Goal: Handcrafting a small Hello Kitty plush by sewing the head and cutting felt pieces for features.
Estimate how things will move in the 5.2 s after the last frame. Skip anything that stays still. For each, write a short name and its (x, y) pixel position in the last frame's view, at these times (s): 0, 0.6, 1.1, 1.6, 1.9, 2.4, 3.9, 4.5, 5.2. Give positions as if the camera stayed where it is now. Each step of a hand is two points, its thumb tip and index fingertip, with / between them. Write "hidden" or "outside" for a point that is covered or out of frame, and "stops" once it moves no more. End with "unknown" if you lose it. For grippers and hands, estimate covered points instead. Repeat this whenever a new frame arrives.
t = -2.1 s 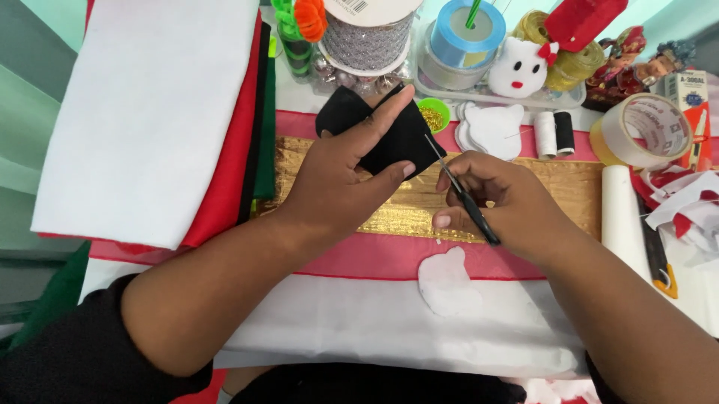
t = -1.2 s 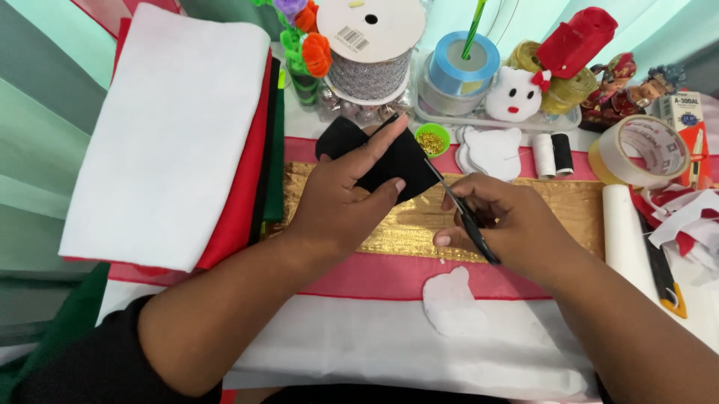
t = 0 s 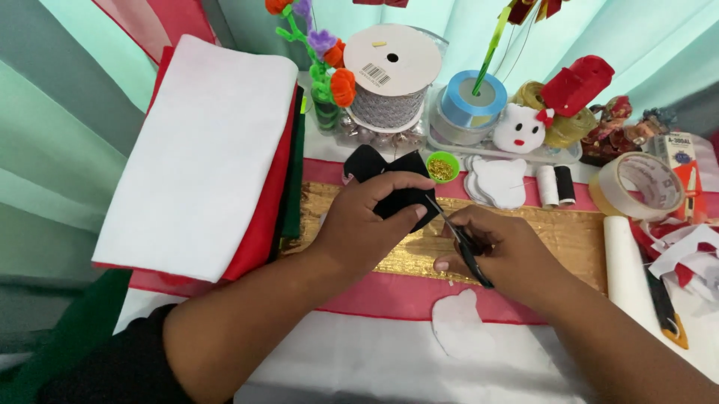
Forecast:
black-handled scissors: (458, 238) (459, 239) (466, 242) (466, 240) (468, 237) (479, 241) (473, 246) stops
left hand: (419, 208)/(431, 183) (417, 204)/(426, 169) (422, 207)/(421, 156) stops
right hand: (437, 262)/(444, 234) (439, 261)/(447, 235) (439, 267)/(444, 238) (446, 264)/(448, 237) (443, 263)/(455, 243) stops

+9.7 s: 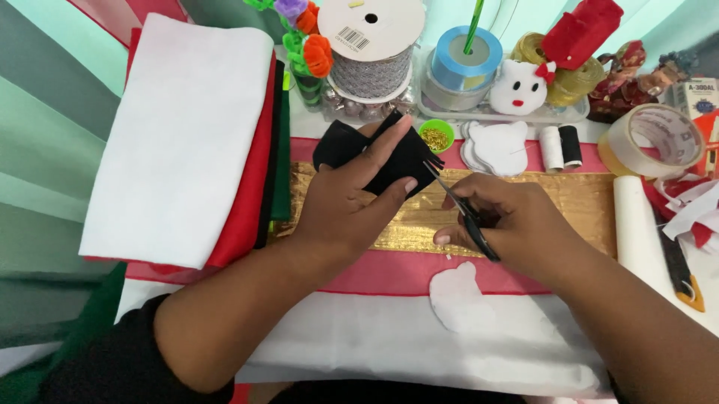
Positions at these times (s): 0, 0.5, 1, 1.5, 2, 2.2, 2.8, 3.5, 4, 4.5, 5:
black felt piece: (388, 154) (387, 154) (389, 159) (390, 158) (381, 162) (396, 187) (404, 206) (396, 193) (395, 205) (398, 214) (397, 216)
black-handled scissors: (464, 213) (466, 212) (466, 212) (467, 211) (498, 220) (494, 239) (476, 252) (481, 226) (472, 233) (486, 253) (486, 253)
left hand: (407, 180)/(404, 120) (407, 178)/(405, 117) (408, 186)/(410, 123) (407, 185)/(409, 121) (371, 184)/(419, 143) (383, 200)/(436, 171) (390, 211)/(441, 194) (385, 208)/(427, 174) (384, 211)/(406, 196) (378, 215)/(414, 190) (379, 200)/(404, 175)
right hand: (439, 240)/(454, 212) (442, 239)/(454, 212) (440, 241)/(452, 212) (442, 237)/(453, 213) (474, 250)/(475, 215) (481, 271)/(471, 233) (472, 284)/(466, 250) (504, 233)/(471, 201) (484, 222)/(478, 209) (522, 119)/(549, 108) (539, 114)/(554, 131)

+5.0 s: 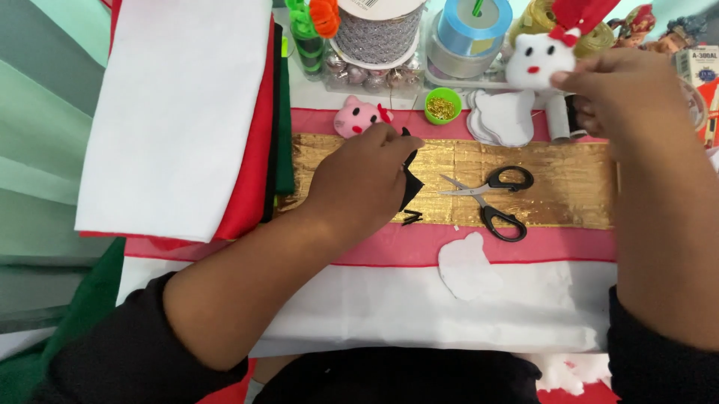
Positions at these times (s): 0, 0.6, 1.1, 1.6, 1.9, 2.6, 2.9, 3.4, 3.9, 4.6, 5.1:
white Hello Kitty plush head: (539, 63) (384, 121) (399, 126) (427, 158) (431, 165) (418, 147) (420, 145) (421, 149) (404, 139) (418, 155) (423, 161)
thin black felt strip: hidden hidden (418, 215) (447, 180) (445, 185) (445, 162) (444, 161) (443, 166) (435, 206) stops
thin black felt strip: hidden hidden hidden hidden hidden hidden hidden hidden (415, 214) (437, 173) hidden
thin black felt strip: hidden hidden hidden hidden hidden hidden hidden hidden (415, 217) (437, 176) hidden
left hand: (391, 168)/(416, 143) (395, 106)/(379, 55) (412, 134)/(414, 73) (428, 165)/(442, 102) (416, 173)/(448, 111) (432, 155)/(430, 94) (437, 154)/(432, 95) (437, 159)/(433, 99) (416, 148)/(415, 98) (415, 165)/(435, 113) (439, 175)/(444, 118)
right hand: (554, 77)/(568, 95) (435, 212)/(420, 210) (440, 212)/(426, 214) (459, 181)/(460, 183) (457, 183)/(459, 190) (457, 168)/(458, 165) (451, 170)/(453, 165) (455, 171)/(458, 172) (431, 210)/(424, 204) (453, 177)/(448, 176) (450, 181)/(451, 182)

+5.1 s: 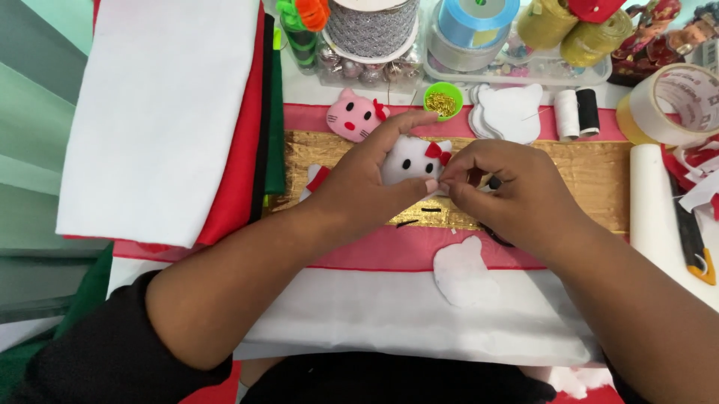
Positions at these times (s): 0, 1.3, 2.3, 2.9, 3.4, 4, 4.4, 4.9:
thin black felt strip: hidden (436, 181) (438, 172) (434, 169) (436, 163) (434, 168) (438, 169) (435, 174)
thin black felt strip: hidden (433, 189) (436, 181) (436, 176) (436, 172) (432, 175) (434, 178) (431, 181)
left hand: (430, 183)/(438, 120) (420, 177)/(438, 116) (424, 170)/(430, 108) (426, 172)/(428, 107) (425, 168)/(425, 103) (421, 187)/(433, 105) (407, 189)/(437, 108) (401, 188)/(430, 99)
right hand: (444, 187)/(446, 188) (454, 180)/(461, 182) (443, 183)/(444, 187) (441, 175)/(461, 176) (457, 165)/(465, 159) (457, 172)/(455, 161) (461, 171)/(451, 166) (457, 174)/(447, 168)

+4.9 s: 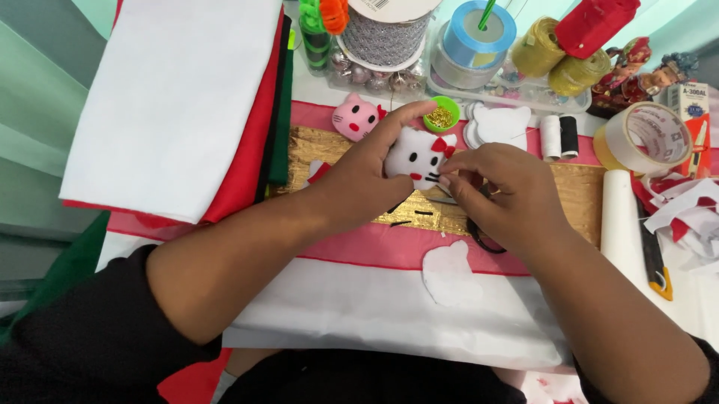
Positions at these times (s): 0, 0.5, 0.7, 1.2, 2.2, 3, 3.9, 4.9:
white Hello Kitty plush head: (420, 158) (406, 139) (405, 133) (410, 136) (425, 151) (413, 144) stops
thin black felt strip: (424, 213) (424, 213) (421, 212) (433, 189) (438, 174) (434, 169) stops
thin black felt strip: (435, 174) (426, 152) (427, 144) (432, 145) (443, 163) (435, 154) (436, 157) (436, 161)
thin black felt strip: (431, 180) (422, 157) (425, 150) (429, 151) (441, 168) (432, 159) (434, 163) (435, 167)
left hand: (403, 183)/(436, 105) (397, 164)/(418, 85) (402, 161)/(423, 82) (409, 160)/(428, 91) (413, 177)/(445, 119) (422, 167)/(427, 116) (422, 171)/(429, 119) (424, 162)/(425, 122)
right hand: (454, 177)/(446, 171) (452, 193)/(442, 191) (434, 213)/(428, 207) (445, 186)/(436, 185) (455, 180)/(450, 178) (448, 185)/(452, 177) (449, 174)/(449, 178) (447, 173)/(448, 169)

